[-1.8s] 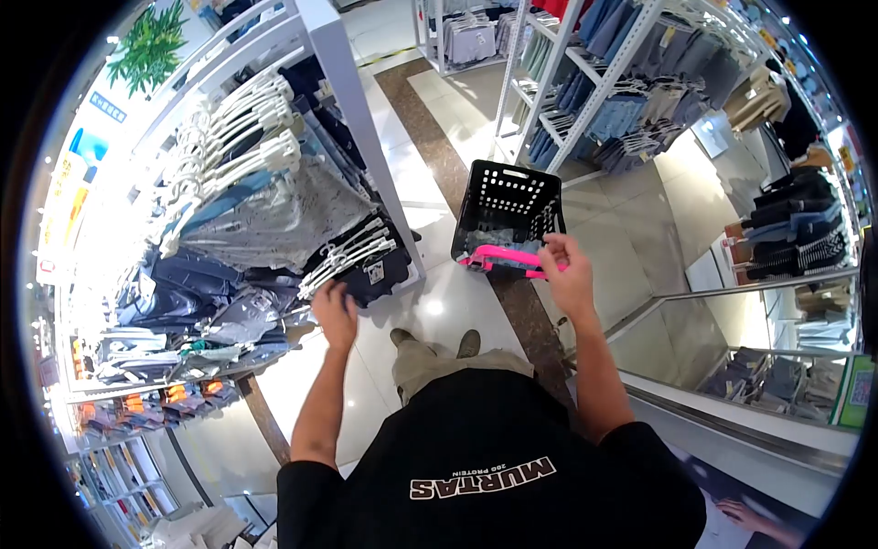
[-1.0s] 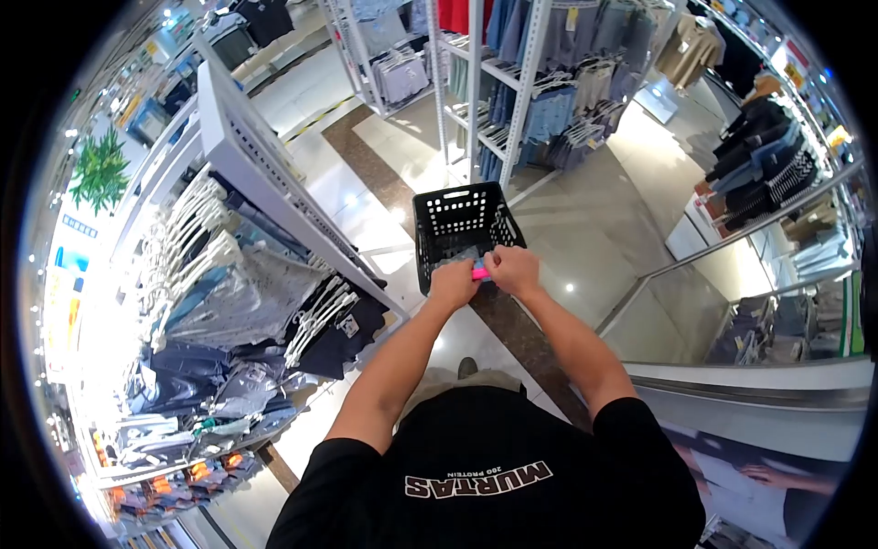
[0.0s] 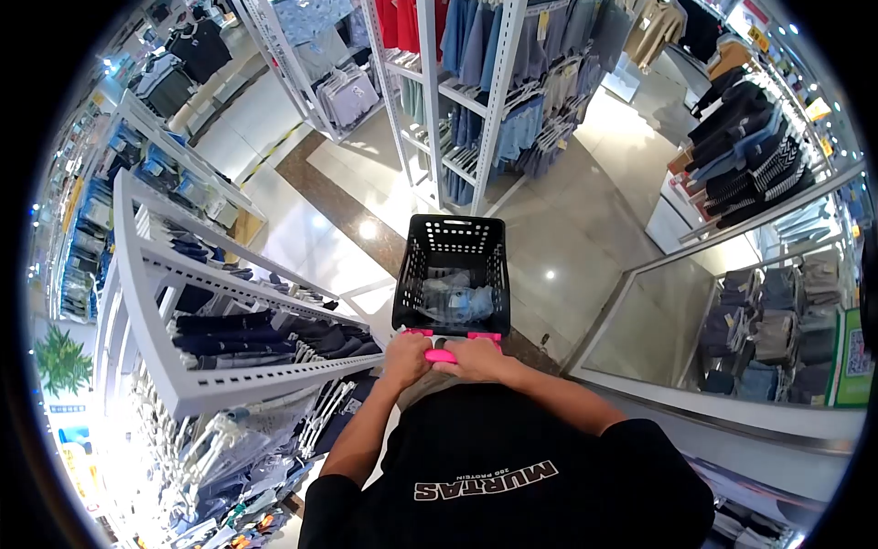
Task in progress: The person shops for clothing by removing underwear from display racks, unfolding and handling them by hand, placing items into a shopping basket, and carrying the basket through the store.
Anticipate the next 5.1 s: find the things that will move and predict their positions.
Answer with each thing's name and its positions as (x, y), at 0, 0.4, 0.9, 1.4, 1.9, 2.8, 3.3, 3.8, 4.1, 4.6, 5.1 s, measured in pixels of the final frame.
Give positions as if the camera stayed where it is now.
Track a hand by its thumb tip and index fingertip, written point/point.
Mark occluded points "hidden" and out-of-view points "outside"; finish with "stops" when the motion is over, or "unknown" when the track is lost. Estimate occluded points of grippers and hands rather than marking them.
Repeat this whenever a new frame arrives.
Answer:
black shopping basket with pink handle: (454, 274) (475, 261) (560, 229) (612, 177) (625, 131) (623, 104) (631, 70) stops
gray-purple boxer briefs on a hanger: (540, 38) (540, 38) (540, 38) (540, 38) (540, 38) (543, 37) (570, 26) (579, 31) (609, 54) (567, 45) (601, 64)
left hand: (433, 356)/(426, 351) (419, 302)/(411, 298) (505, 245)/(503, 240) (587, 197)/(587, 192) (615, 151)/(616, 139) (523, 56)/(525, 64) (585, 50)/(579, 58) (588, 71)/(580, 71) (563, 80)/(559, 77) (558, 89)/(553, 91) (552, 79)/(548, 83)
right hand: (438, 364)/(451, 354) (418, 334)/(431, 324) (501, 276)/(504, 268) (599, 216)/(599, 212) (623, 163)/(624, 161) (638, 107)/(639, 104) (590, 10)/outside outside outside outside outside

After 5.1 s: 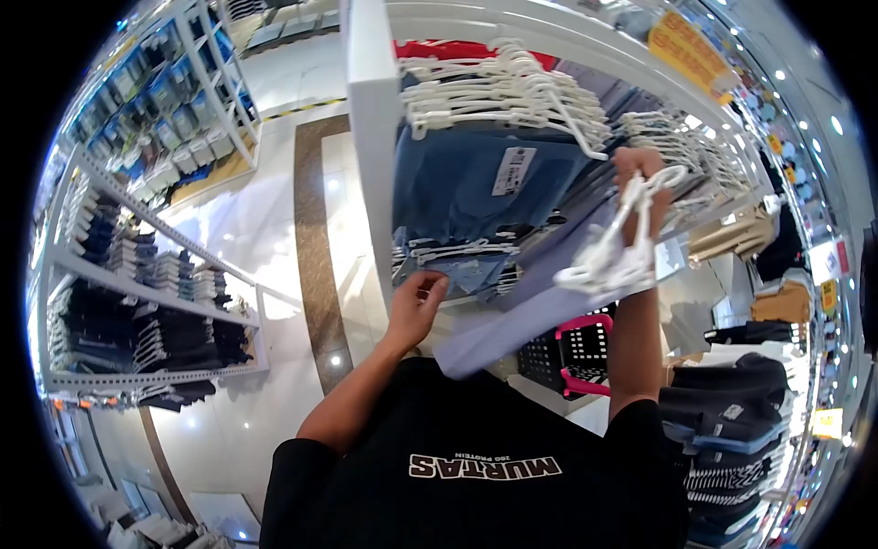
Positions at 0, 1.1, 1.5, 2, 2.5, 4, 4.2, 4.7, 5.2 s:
gray-purple boxer briefs on a hanger: (542, 302) (525, 301) (481, 237) (540, 320) (601, 361) (531, 336) (536, 329) (563, 348) (559, 321)
blue boxer briefs on a hanger: (483, 185) (483, 185) (452, 162) (553, 259) (610, 286) (561, 295) (558, 272) (548, 240) (549, 228)
empty white plastic hanger: hidden (517, 213) (403, 279) (392, 283) (483, 230) (496, 124) stops
left hand: (443, 283)/(441, 281) (460, 246)/(457, 238) (404, 299)/(401, 295) (370, 306)/(367, 300) (442, 248)/(438, 240) (507, 302)/(507, 270) (479, 276)/(485, 273) (449, 187)/(470, 197) (428, 175)/(457, 190)
right hand: (618, 155)/(622, 163) (591, 201)/(612, 177) (547, 135)/(552, 122) (657, 202)/(669, 200) (716, 310)/(721, 311) (660, 266)/(671, 267) (660, 270)/(673, 271) (668, 285)/(676, 277) (667, 278)/(672, 271)

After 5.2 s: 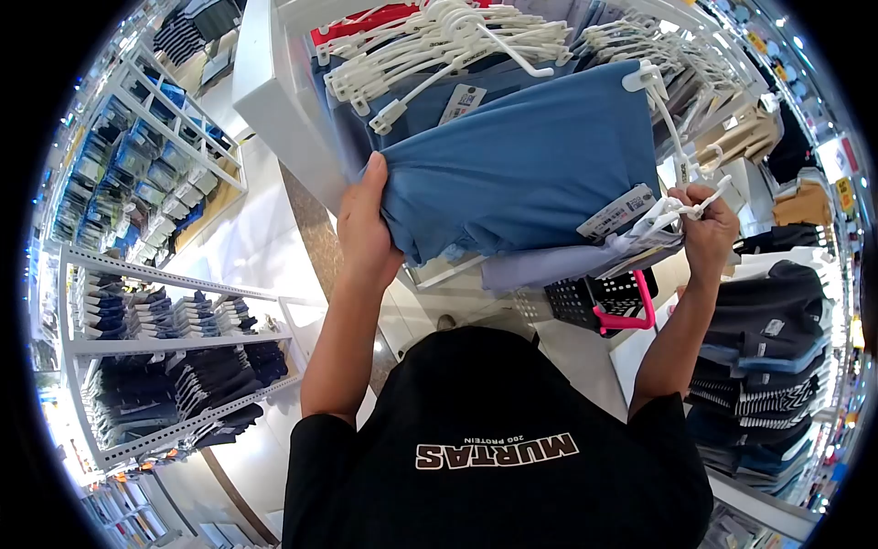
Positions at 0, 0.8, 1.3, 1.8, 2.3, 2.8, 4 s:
gray-purple boxer briefs on a hanger: (569, 264) (602, 255) (618, 268) (606, 310) (592, 289) (591, 281) (589, 275)
blue boxer briefs on a hanger: (524, 167) (586, 176) (571, 179) (597, 203) (594, 187) (546, 195) (493, 210)
left hand: (367, 152)/(408, 156) (437, 241)/(419, 226) (417, 174)/(420, 168) (482, 163)/(493, 173) (509, 209)/(513, 218) (427, 178)/(464, 167) (386, 237)/(451, 192)
right hand: (674, 195)/(678, 185) (703, 190)/(703, 181) (699, 185)/(694, 201) (673, 185)/(681, 185) (670, 193)/(679, 194) (670, 199)/(675, 202) (643, 203)/(650, 200)

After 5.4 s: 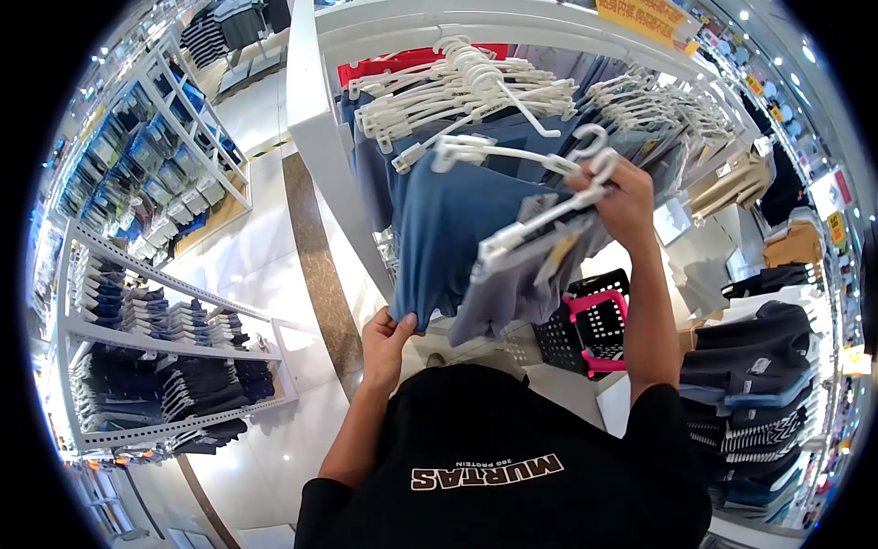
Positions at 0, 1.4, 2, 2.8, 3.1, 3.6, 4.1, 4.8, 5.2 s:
black shopping basket with pink handle: (586, 323) (586, 323) (621, 302) (683, 291) (695, 284) (704, 275) (706, 256) (710, 233) (717, 211)
gray-purple boxer briefs on a hanger: (521, 279) (472, 205) (472, 205) (472, 205) (472, 205) (472, 205) (472, 205) hidden hidden
blue boxer briefs on a hanger: (453, 226) (380, 190) hidden hidden hidden hidden hidden hidden hidden
left hand: (415, 314)/(414, 315) (430, 329)/(434, 334) (507, 319)/(503, 321) (626, 213)/(612, 209) (615, 215)/(604, 222) (602, 284)/(594, 283) (649, 249)/(645, 239) (675, 242)/(672, 235) (733, 236)/(730, 226)
right hand: (573, 183)/(579, 169) (574, 190)/(585, 168) (620, 320)/(635, 317) (670, 289)/(675, 300) (689, 280)/(692, 290) (706, 270)/(709, 282) (713, 272)/(718, 284) (723, 261)/(727, 263) (724, 242)/(724, 240)

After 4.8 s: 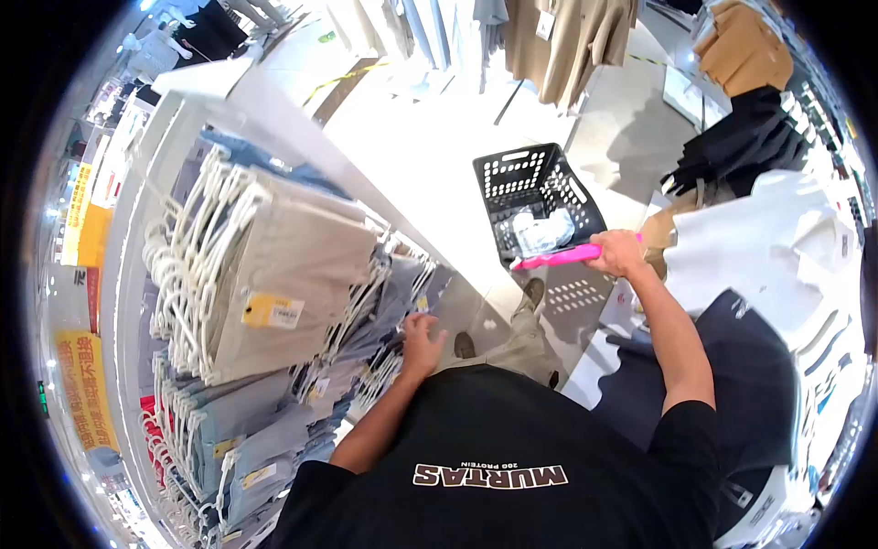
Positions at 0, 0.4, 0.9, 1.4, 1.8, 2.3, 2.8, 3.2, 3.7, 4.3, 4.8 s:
black shopping basket with pink handle: (539, 209) (531, 152) (486, 119) (433, 98) (397, 91) (364, 78) (343, 73) (328, 78) (308, 90) (281, 94) (269, 87)
left hand: (442, 332)/(433, 320) (576, 210)/(564, 184) (525, 145)/(515, 148) (475, 110)/(470, 112) (444, 95)/(438, 96) (400, 72)/(393, 75) (375, 73)/(369, 76) (361, 64)/(357, 69) (345, 68)/(340, 73) (300, 94)/(296, 95) (285, 89)/(280, 89)
right hand: (584, 261)/(600, 251) (584, 194)/(584, 187) (532, 135)/(530, 130) (480, 92)/(475, 87) (449, 73)/(457, 67) (411, 68)/(406, 63) (381, 62)/(376, 59) (361, 55)/(359, 53) (344, 60)/(343, 59) (309, 79)/(308, 77) (293, 76)/(293, 75)

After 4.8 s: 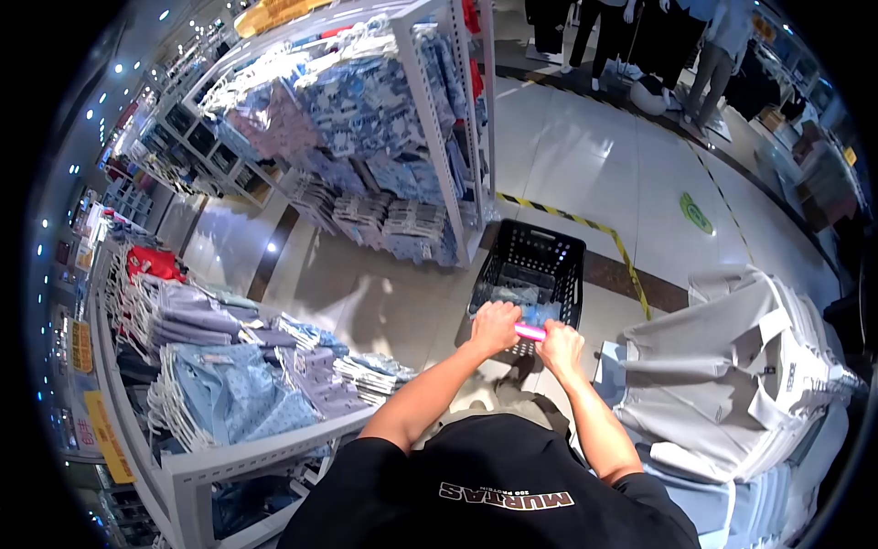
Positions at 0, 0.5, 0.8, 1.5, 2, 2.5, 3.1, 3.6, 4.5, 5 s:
black shopping basket with pink handle: (530, 277) (554, 224) (559, 204) (552, 142) (555, 111) (565, 84) (539, 65) (505, 56) (464, 45) (449, 48)
left hand: (515, 329)/(515, 321) (538, 267)/(531, 263) (543, 243)/(536, 240) (552, 169)/(547, 166) (560, 135)/(555, 132) (568, 104)/(565, 101) (568, 78)/(561, 76) (536, 60)/(530, 59) (486, 50)/(480, 48) (523, 84)/(523, 90)
right hand: (543, 336)/(548, 332) (560, 277)/(564, 272) (562, 253)/(568, 249) (567, 183)/(573, 181) (573, 146)/(580, 144) (582, 107)/(586, 107) (572, 74)/(573, 72) (538, 57)/(541, 55) (488, 48)/(487, 45) (468, 44)/(466, 43)

